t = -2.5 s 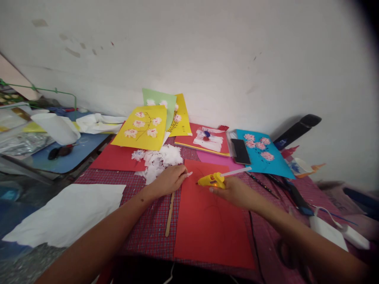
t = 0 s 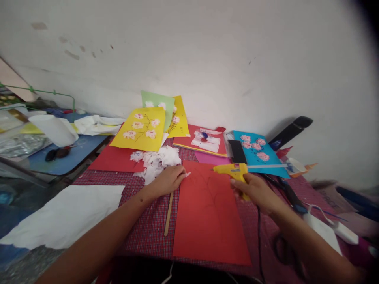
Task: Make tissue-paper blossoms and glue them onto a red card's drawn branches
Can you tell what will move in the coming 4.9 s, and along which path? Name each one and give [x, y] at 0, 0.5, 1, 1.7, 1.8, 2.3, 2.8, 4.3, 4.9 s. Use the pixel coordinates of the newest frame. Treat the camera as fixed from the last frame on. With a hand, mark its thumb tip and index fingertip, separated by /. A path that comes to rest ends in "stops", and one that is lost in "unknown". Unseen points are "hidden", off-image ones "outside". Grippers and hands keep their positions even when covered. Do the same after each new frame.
yellow hot glue gun: [236, 173] [244, 182] [235, 179] [246, 187] stops
thin wooden stick: [169, 214] [169, 214] [169, 214] [178, 219] [185, 209] [218, 168] [214, 172] [206, 161] [202, 163]
small white tissue piece: [187, 174] [187, 174] [189, 176] [184, 165] [185, 167] [194, 183] [192, 185] [197, 176] [196, 176]
left hand: [187, 174]/[185, 177] [187, 174]/[185, 178] [186, 176]/[187, 178] [183, 167]/[180, 169] [184, 170]/[181, 172] [190, 184]/[189, 186] [191, 182]/[192, 182] [195, 176]/[201, 170] [192, 177]/[197, 176]
right hand: [231, 180]/[234, 185] [242, 182]/[243, 193] [233, 186]/[234, 191] [181, 208]/[179, 211] [202, 189]/[201, 187] [215, 171]/[213, 172] [209, 176]/[207, 177] [204, 165]/[203, 169] [201, 168]/[199, 172]

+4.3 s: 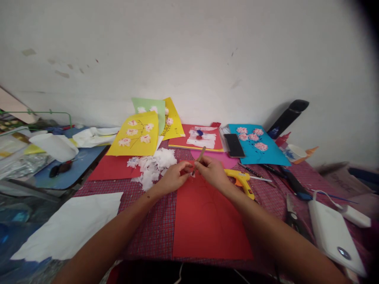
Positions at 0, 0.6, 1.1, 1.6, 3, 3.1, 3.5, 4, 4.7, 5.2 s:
thin wooden stick: [200, 159] [196, 161] [206, 166] [202, 171] [207, 170] [207, 170] [201, 167] [193, 161] stops
small white tissue piece: [193, 174] [192, 175] [175, 178] [168, 192] stops
left hand: [189, 175]/[195, 168] [188, 177]/[192, 175] [171, 178]/[174, 179] [166, 175]/[162, 176] [186, 180]/[185, 183] [186, 179]/[185, 181] [188, 179]/[188, 183] [189, 174]/[191, 177] [189, 175]/[190, 179] [186, 175]/[190, 178]
right hand: [196, 163]/[197, 168] [194, 167]/[193, 171] [201, 169]/[199, 171] [197, 175]/[197, 179] [200, 172]/[199, 174] [200, 172]/[198, 174] [195, 170]/[196, 173] [193, 164]/[192, 169] stops

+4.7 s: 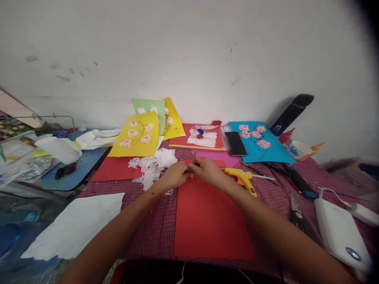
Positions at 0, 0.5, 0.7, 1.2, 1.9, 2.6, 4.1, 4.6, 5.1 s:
thin wooden stick: [194, 161] [196, 161] [197, 160] [197, 161] [213, 166] [207, 180] [197, 181] [198, 167] [197, 164]
small white tissue piece: hidden hidden hidden hidden hidden hidden [174, 182] [182, 175] [190, 175]
left hand: [189, 175]/[190, 178] [186, 175]/[191, 178] [189, 175]/[192, 177] [190, 175]/[192, 179] [171, 164]/[175, 162] [155, 181]/[157, 177] [175, 186]/[175, 181] [184, 175]/[183, 178] [187, 175]/[189, 177]
right hand: [193, 166]/[194, 170] [193, 165]/[194, 169] [193, 165]/[194, 169] [194, 166]/[195, 171] [208, 167]/[209, 173] [202, 181]/[204, 188] [191, 183]/[188, 184] [200, 166]/[199, 168] [194, 164]/[194, 168]

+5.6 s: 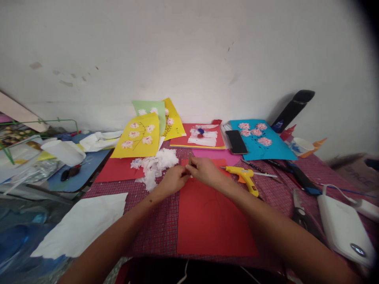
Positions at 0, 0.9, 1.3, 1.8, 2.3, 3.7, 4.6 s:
thin wooden stick: [190, 161] [192, 160] [193, 163] [195, 163] [207, 171] [202, 177] [205, 173]
small white tissue piece: hidden hidden hidden hidden hidden [173, 179] [187, 182]
left hand: [188, 175]/[190, 179] [188, 176]/[188, 178] [187, 175]/[187, 180] [186, 177]/[188, 179] [141, 174]/[143, 175] [173, 179]/[167, 181] [182, 188]/[185, 178]
right hand: [190, 166]/[192, 171] [192, 167]/[192, 173] [193, 167]/[193, 171] [195, 167]/[194, 169] [205, 174]/[201, 173] [197, 180]/[195, 179] [203, 172]/[202, 175]

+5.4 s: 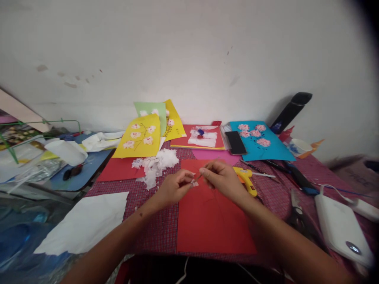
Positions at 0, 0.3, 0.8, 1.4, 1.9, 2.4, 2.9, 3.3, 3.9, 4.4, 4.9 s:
thin wooden stick: [203, 172] [203, 161] [203, 156] [199, 159] [199, 160] [199, 160] [197, 162] [200, 161] stops
small white tissue piece: [195, 183] [194, 177] [196, 173] stops
left hand: [194, 185]/[194, 179] [194, 178]/[193, 173] [195, 174]/[199, 168] [193, 173]/[195, 171] [193, 172]/[196, 169] [190, 170]/[195, 169] [191, 172]/[199, 167] stops
right hand: [201, 169]/[204, 174] [198, 160]/[200, 166] [199, 159]/[202, 165] [197, 163]/[197, 168] [196, 164]/[197, 168] [196, 163]/[197, 168] [194, 165]/[195, 169] [196, 164]/[197, 168] stops

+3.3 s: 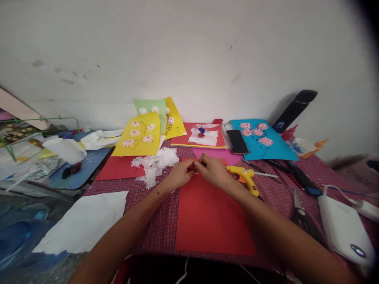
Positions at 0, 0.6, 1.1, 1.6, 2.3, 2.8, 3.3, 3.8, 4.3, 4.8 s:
thin wooden stick: [201, 160] [202, 160] [202, 160] [203, 159] [206, 161] [204, 163] [204, 163] [212, 167] [209, 177] [210, 177]
left hand: [193, 172]/[199, 170] [191, 172]/[199, 169] [195, 173]/[201, 168] [193, 172]/[199, 168] [193, 172]/[199, 165] [190, 169]/[196, 169] [189, 170]/[196, 168] [177, 196]/[182, 199] [150, 176]/[151, 174] [149, 173]/[146, 175]
right hand: [197, 163]/[198, 167] [198, 164]/[198, 167] [199, 162]/[200, 166] [199, 161]/[200, 165] [204, 160]/[207, 166] [201, 164]/[202, 168] [201, 164]/[201, 169] [208, 169]/[208, 172] [205, 177]/[205, 182] [205, 179]/[200, 180]

